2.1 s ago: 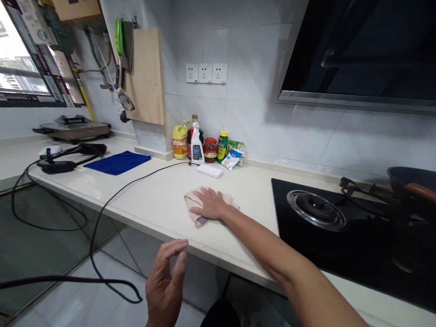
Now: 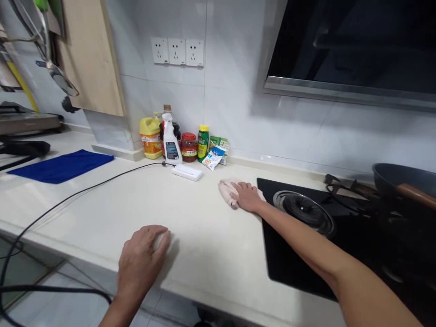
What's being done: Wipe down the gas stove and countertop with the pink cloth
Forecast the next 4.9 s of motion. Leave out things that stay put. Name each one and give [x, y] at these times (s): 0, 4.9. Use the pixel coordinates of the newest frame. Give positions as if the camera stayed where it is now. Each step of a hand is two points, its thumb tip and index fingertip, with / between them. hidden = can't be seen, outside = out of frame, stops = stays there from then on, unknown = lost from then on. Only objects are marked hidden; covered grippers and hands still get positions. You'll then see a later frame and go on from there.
pink cloth: [237, 193] [329, 212]
right hand: [231, 193]/[231, 184] [323, 211]/[330, 205]

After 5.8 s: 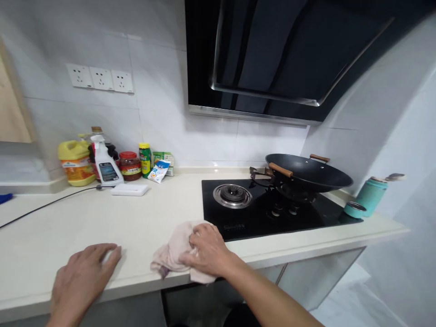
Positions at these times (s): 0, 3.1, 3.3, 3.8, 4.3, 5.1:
pink cloth: [184, 251] [200, 186] [192, 199] [190, 269] [232, 232] [228, 239]
right hand: [181, 260]/[190, 248] [198, 191]/[192, 186] [191, 207]/[181, 201] [208, 282]/[186, 286] [239, 224]/[230, 213] [212, 231]/[214, 213]

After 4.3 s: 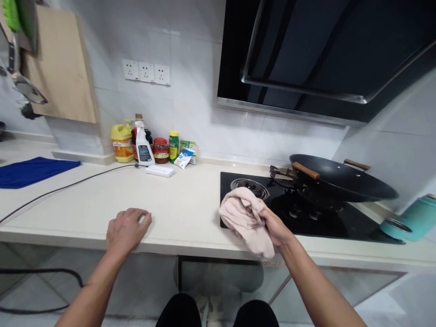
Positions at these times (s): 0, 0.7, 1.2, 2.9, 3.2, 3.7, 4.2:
pink cloth: [246, 219] [241, 225] [227, 234] [269, 212] [234, 229] [282, 242] [258, 236]
left hand: [149, 214]/[148, 217] [148, 214]/[147, 217] [148, 213]/[146, 216] [148, 210]/[145, 215] [162, 214]/[159, 215] [222, 239]/[223, 236] [241, 252]/[246, 236]
right hand: [254, 213]/[246, 202] [227, 215]/[230, 201] [222, 230]/[212, 213] [259, 206]/[260, 199] [224, 226]/[224, 213] [279, 236]/[277, 220] [252, 221]/[255, 215]

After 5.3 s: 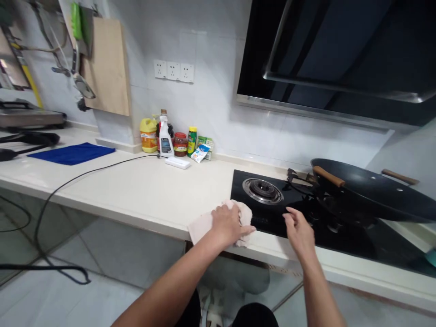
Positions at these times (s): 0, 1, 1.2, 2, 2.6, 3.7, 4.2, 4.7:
pink cloth: [219, 225] [154, 216] [129, 204] [194, 189] [156, 212] [202, 175] [214, 166] [220, 174]
left hand: [254, 230]/[236, 210] [176, 215]/[173, 209] [146, 199]/[140, 190] [206, 186]/[200, 182] [170, 214]/[170, 205] [213, 175]/[209, 171] [226, 163]/[221, 161] [228, 178]/[226, 173]
right hand: [287, 216]/[285, 211] [291, 231]/[291, 228] [290, 232]/[291, 229] [287, 233]/[287, 230] [287, 234]/[288, 229] unknown

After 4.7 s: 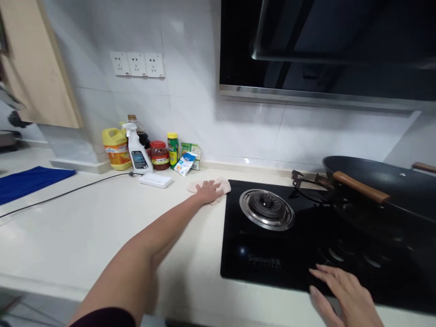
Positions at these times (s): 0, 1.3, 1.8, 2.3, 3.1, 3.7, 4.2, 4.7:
pink cloth: [211, 190] [226, 212] [241, 181] [294, 195] [295, 238] [247, 258] [263, 271] [275, 237]
left hand: [221, 195]/[219, 187] [242, 212]/[237, 202] [256, 186]/[250, 178] [311, 205]/[304, 193] [313, 259]/[306, 241] [260, 285]/[261, 263] [278, 293]/[273, 243] [249, 225]/[247, 213]

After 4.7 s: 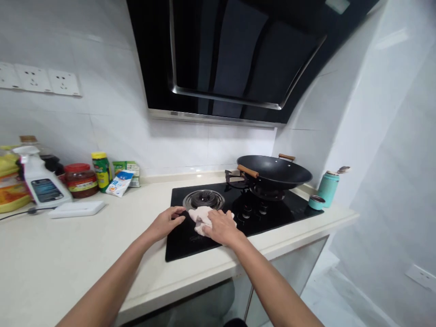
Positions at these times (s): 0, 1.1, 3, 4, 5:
pink cloth: [208, 221] [268, 229] [250, 203] hidden [240, 250]
left hand: [186, 217]/[186, 211] [192, 229]/[196, 227] [192, 233]/[196, 231] stops
right hand: [202, 227]/[206, 221] [254, 215]/[253, 207] [253, 208]/[247, 207] unknown

